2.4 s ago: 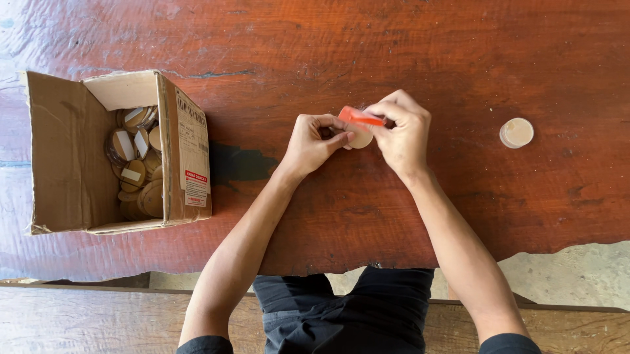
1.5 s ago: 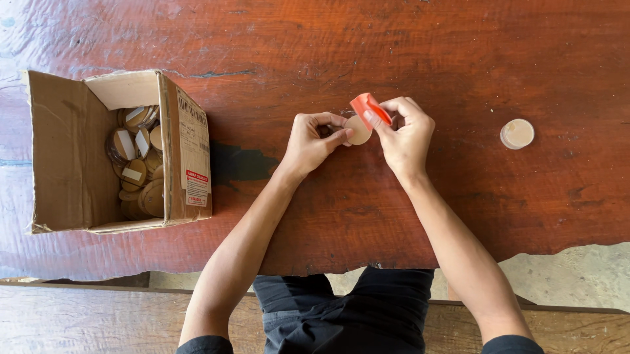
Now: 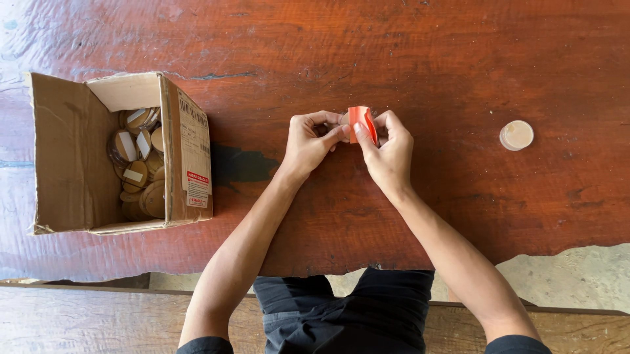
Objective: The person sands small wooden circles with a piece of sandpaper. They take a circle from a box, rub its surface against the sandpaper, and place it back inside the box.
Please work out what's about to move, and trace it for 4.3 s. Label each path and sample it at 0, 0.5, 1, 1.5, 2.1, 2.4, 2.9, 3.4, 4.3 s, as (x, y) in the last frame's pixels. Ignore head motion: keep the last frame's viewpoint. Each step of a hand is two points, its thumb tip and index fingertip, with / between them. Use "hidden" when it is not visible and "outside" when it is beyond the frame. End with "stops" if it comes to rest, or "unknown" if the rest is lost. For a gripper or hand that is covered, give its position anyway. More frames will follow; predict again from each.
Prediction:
folded orange sandpaper: (361, 124) (363, 125) (368, 122) (379, 117) (370, 124) (374, 120) (380, 118) (373, 121) (382, 113)
small wooden circle: (352, 126) (353, 123) (354, 121) stops
right hand: (363, 120)/(371, 123) (365, 122)/(371, 127) (365, 122)/(369, 132) (370, 120)/(373, 129) (363, 126)/(363, 132) (366, 125)/(366, 129) (370, 122)/(371, 137) (364, 123)/(365, 139) (372, 117)/(372, 128)

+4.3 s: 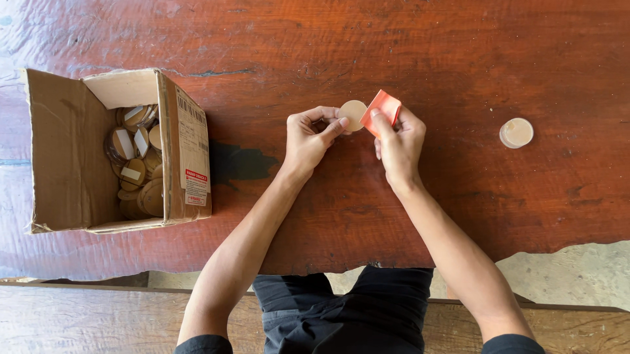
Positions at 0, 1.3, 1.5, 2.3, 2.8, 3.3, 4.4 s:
folded orange sandpaper: (382, 111) (371, 106) (373, 108) (367, 111) (370, 110) (376, 114) (383, 115)
small wooden circle: (353, 115) (500, 135) (536, 132) (528, 137) stops
left hand: (347, 119)/(344, 117) (480, 128)/(508, 115) (525, 128)/(536, 127) (515, 142)/(525, 137) (520, 166)/(514, 125) (159, 171)/(159, 180) (142, 206)/(150, 201)
right hand: (372, 115)/(373, 127) (374, 111)/(383, 117) (370, 110)/(379, 125) (365, 113)/(379, 134) (371, 114)/(380, 134) (375, 116)/(385, 137) (381, 117)/(396, 140)

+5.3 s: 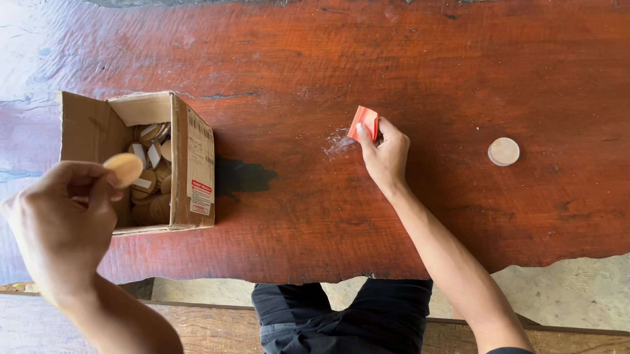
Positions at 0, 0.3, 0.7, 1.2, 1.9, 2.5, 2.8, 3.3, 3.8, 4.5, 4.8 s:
folded orange sandpaper: (364, 124) (363, 123) (366, 127) (360, 129) (347, 141) (365, 130) (347, 139) (360, 134) (366, 130) (351, 137) (352, 138)
small wooden circle: (122, 170) (281, 149) (339, 125) stops
left hand: (108, 179)/(111, 172) (258, 150)/(265, 133) (332, 125)/(332, 124) (334, 129)/(331, 130) stops
right hand: (362, 125)/(375, 146) (360, 124)/(369, 139) (362, 123)/(363, 132) (352, 130)/(355, 141) (345, 139)/(345, 149) (357, 130)/(355, 143) (346, 136)/(345, 148) (354, 134)/(353, 145) (359, 132)/(357, 143) (349, 135)/(349, 144) (351, 135)/(351, 144)

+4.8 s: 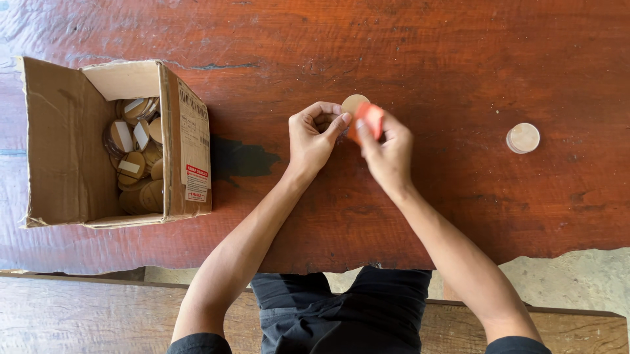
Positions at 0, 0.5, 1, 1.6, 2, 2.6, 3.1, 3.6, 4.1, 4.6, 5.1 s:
folded orange sandpaper: (367, 122) (363, 122) (369, 116) (382, 110) (386, 107) (365, 117) (370, 113) (379, 109) (382, 106) (380, 107) (365, 117)
right hand: (366, 119)/(365, 129) (363, 118)/(364, 126) (366, 115)/(368, 126) (374, 111)/(376, 123) (376, 110)/(378, 122) (359, 116)/(368, 134) (363, 114)/(373, 132) (369, 111)/(376, 128) (373, 108)/(379, 129) (371, 108)/(378, 128) (361, 112)/(371, 132)

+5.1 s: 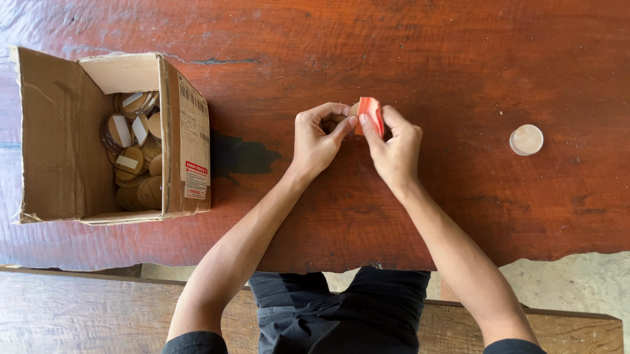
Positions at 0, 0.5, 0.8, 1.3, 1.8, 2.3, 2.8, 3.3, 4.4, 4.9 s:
folded orange sandpaper: (370, 116) (370, 113) (373, 111) (369, 115) (376, 108) (384, 105) (381, 105) (368, 114) (380, 107) (367, 116)
small wooden circle: (359, 116) (358, 115) (358, 116) (358, 116) (362, 117) (365, 117) (364, 120) (362, 125) (364, 122) (364, 130)
right hand: (366, 111)/(377, 131) (369, 112)/(379, 131) (372, 109)/(380, 129) (367, 111)/(378, 132) (371, 108)/(385, 128) (378, 105)/(389, 126) (374, 106)/(387, 125) (365, 111)/(382, 128) stops

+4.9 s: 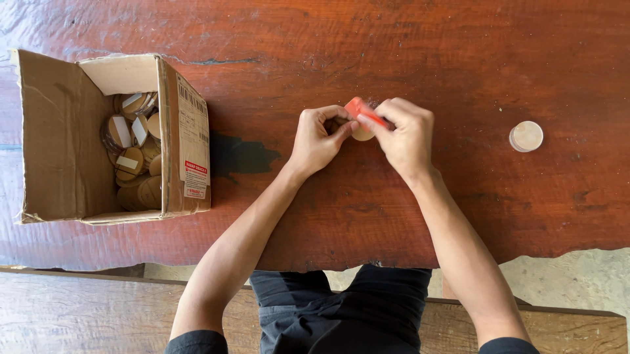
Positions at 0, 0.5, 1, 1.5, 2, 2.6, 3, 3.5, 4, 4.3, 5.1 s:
folded orange sandpaper: (364, 113) (365, 119) (374, 117) (371, 116) (363, 118) (383, 101) (382, 102) (373, 111) (364, 117) (376, 110) (380, 109)
small wooden circle: (362, 128) (364, 133) (365, 132) (364, 132) (361, 132) (362, 119) (360, 116) (357, 113) (356, 108) stops
left hand: (357, 120)/(358, 119) (356, 128)/(356, 128) (357, 128)/(358, 127) (357, 127)/(358, 125) (356, 125)/(356, 124) (354, 119)/(355, 116) (353, 116)/(352, 112) (350, 113)/(350, 111) (348, 112)/(347, 109) stops
right hand: (362, 111)/(378, 123) (368, 114)/(378, 125) (376, 112)/(379, 119) (369, 111)/(375, 120) (359, 114)/(372, 122) (374, 103)/(384, 115) (378, 103)/(388, 116) (369, 109)/(379, 123) (362, 111)/(371, 128) (370, 109)/(377, 126) (374, 110)/(377, 127)

